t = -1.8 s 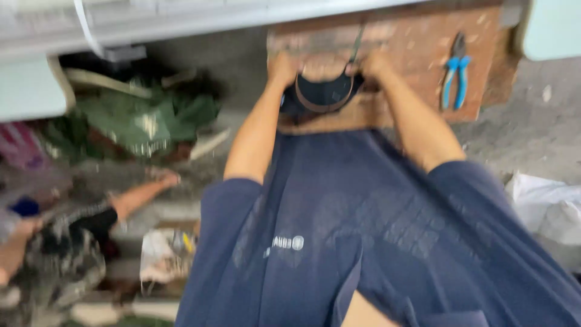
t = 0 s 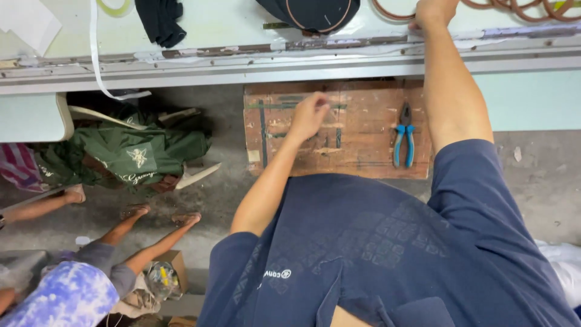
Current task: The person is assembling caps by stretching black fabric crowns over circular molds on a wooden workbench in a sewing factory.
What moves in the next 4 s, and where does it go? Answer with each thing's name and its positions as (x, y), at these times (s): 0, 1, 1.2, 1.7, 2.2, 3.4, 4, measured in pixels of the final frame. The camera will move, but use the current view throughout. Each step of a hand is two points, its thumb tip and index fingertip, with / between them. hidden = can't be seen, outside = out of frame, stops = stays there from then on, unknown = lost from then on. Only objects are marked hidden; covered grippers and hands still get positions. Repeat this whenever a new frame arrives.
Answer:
black cap fabric with blue logo: (162, 20) hidden hidden hidden hidden (284, 123) (297, 138)
brown outer embroidery hoop: (396, 7) (293, 121) (291, 125) (289, 131) (296, 128) (286, 133) (286, 133)
brown inner embroidery hoop: (399, 5) (374, 134) stops
left hand: (329, 105)/(328, 99) (269, 120)/(267, 104) (263, 128)/(268, 111) (263, 120)/(271, 106) (150, 16)/(150, 6) (214, 132)/(253, 118) (257, 136)/(252, 134)
right hand: (420, 10)/(425, 3) (322, 116)/(327, 105) (316, 114)/(313, 108) (316, 131)/(309, 109) (319, 129)/(318, 109) (308, 110)/(311, 109) (318, 128)/(325, 124)

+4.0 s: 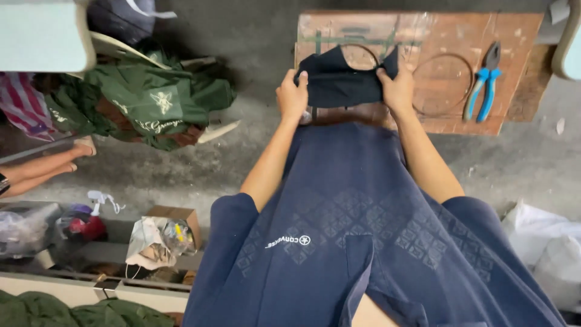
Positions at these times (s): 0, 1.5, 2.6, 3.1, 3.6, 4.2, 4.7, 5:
black cap fabric with blue logo: (345, 85) (349, 101) (338, 89) (341, 87) (350, 104) (351, 101) (356, 99) (357, 97)
left hand: (307, 76)/(299, 75) (345, 76)/(344, 71) (343, 108)/(346, 108) (352, 108)/(341, 112) (348, 92)/(348, 79) (348, 103)/(348, 77) stops
right hand: (379, 72)/(387, 67) (357, 80)/(365, 79) (357, 81)/(357, 80) (358, 81)/(357, 80) (358, 85)/(359, 79) (355, 101)/(360, 79) (383, 82)/(399, 64) (461, 82)/(468, 80)

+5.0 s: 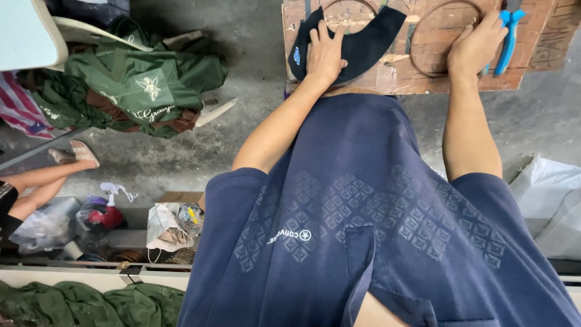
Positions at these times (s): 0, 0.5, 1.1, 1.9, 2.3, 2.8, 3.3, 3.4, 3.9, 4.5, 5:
black cap fabric with blue logo: (353, 55) (354, 62) (353, 62) (354, 52) (355, 52) (348, 72) (337, 72) (335, 72) (333, 68) (335, 67) (351, 63)
brown inner embroidery hoop: (446, 38) (446, 38) (446, 38) (429, 52) (435, 50) stops
left hand: (343, 62)/(341, 28) (367, 18)/(367, 12) (360, 23)/(362, 4) (338, 58)/(338, 65) (341, 66)/(345, 72) (344, 54)/(342, 52) (336, 40)/(343, 28) (336, 39)/(339, 33) (332, 31)/(328, 39) (333, 29)/(335, 33) (344, 62)/(346, 40)
right hand: (474, 23)/(483, 19) (373, 13)/(390, 13) unknown

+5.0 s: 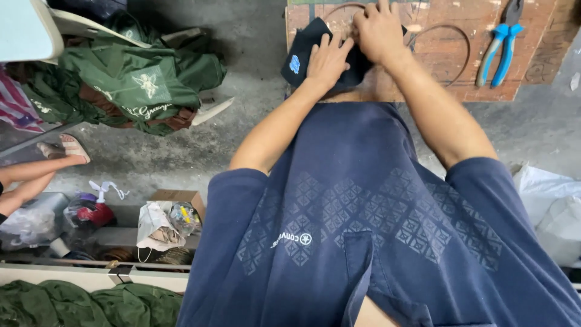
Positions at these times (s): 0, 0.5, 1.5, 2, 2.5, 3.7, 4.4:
brown inner embroidery hoop: (438, 57) (438, 57) (438, 57) (438, 57) (438, 57) (358, 29) (353, 39)
left hand: (346, 66)/(348, 44) (343, 53)/(345, 49) (345, 69)/(341, 39) (347, 67)/(341, 31) (347, 68)/(339, 37) (339, 12)/outside (343, 16)/outside
right hand: (357, 33)/(360, 24) (352, 84)/(352, 73) (350, 64)/(364, 43) (376, 21)/(398, 1) (384, 18)/(394, 16) unknown

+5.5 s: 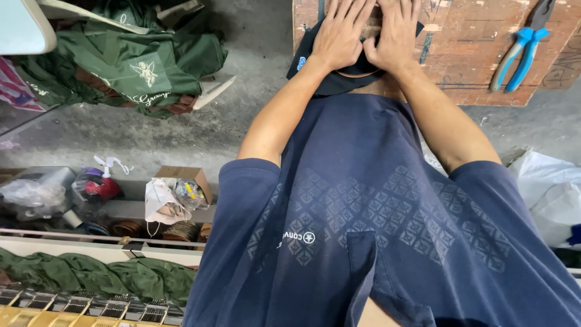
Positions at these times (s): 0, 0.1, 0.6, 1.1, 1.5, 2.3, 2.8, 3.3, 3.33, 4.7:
black cap fabric with blue logo: (352, 73) (353, 75) (352, 70) (350, 72) (350, 71) (355, 70) (360, 61) (363, 66) (364, 66) (356, 65)
brown inner embroidery hoop: (358, 42) (357, 42) (359, 42) (358, 45) (358, 44) (362, 47) (367, 44) (368, 47) stops
left hand: (361, 34)/outside (360, 35)/outside (363, 34)/(373, 3) (364, 34)/(375, 6) (362, 39)/(374, 5) (362, 38)/(374, 3) (348, 14)/(336, 13) (347, 12)/outside (355, 19)/(358, 9) (392, 53)/outside
right hand: (375, 35)/outside (373, 36)/outside (369, 35)/outside (371, 32)/outside (367, 34)/outside (369, 35)/outside (385, 6)/(390, 11) (389, 15)/(393, 4) (387, 23)/(387, 14) (408, 22)/(410, 12)

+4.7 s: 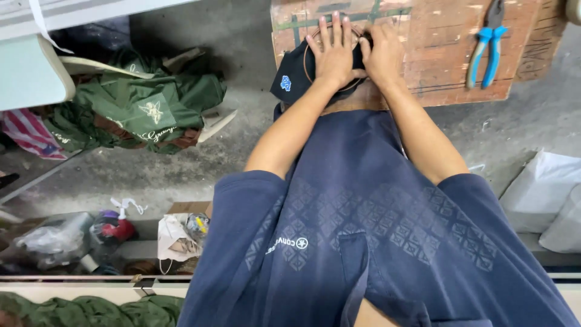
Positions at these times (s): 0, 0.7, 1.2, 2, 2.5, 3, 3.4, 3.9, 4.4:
black cap fabric with blue logo: (329, 80) (328, 86) (336, 65) (342, 71) (338, 74) (342, 71) (341, 75) outside outside
brown outer embroidery hoop: (341, 60) (342, 55) (338, 52) (341, 56) (341, 54) (344, 53) (348, 56) outside outside
brown inner embroidery hoop: (341, 62) (342, 56) (338, 54) (341, 58) (341, 57) (344, 55) (347, 57) outside outside
left hand: (361, 66)/(346, 17) (314, 38)/(321, 26) (340, 90)/(341, 85) (329, 57)/(333, 52) (329, 52)/(330, 49) (321, 38)/(318, 26) (322, 43)/(315, 39) outside outside
right hand: (365, 36)/(366, 28) (307, 65)/(324, 11) (348, 92)/(353, 87) (386, 38)/(386, 33) (345, 51)/(346, 49) (371, 34)/(387, 16) (381, 40)/(386, 39) outside outside

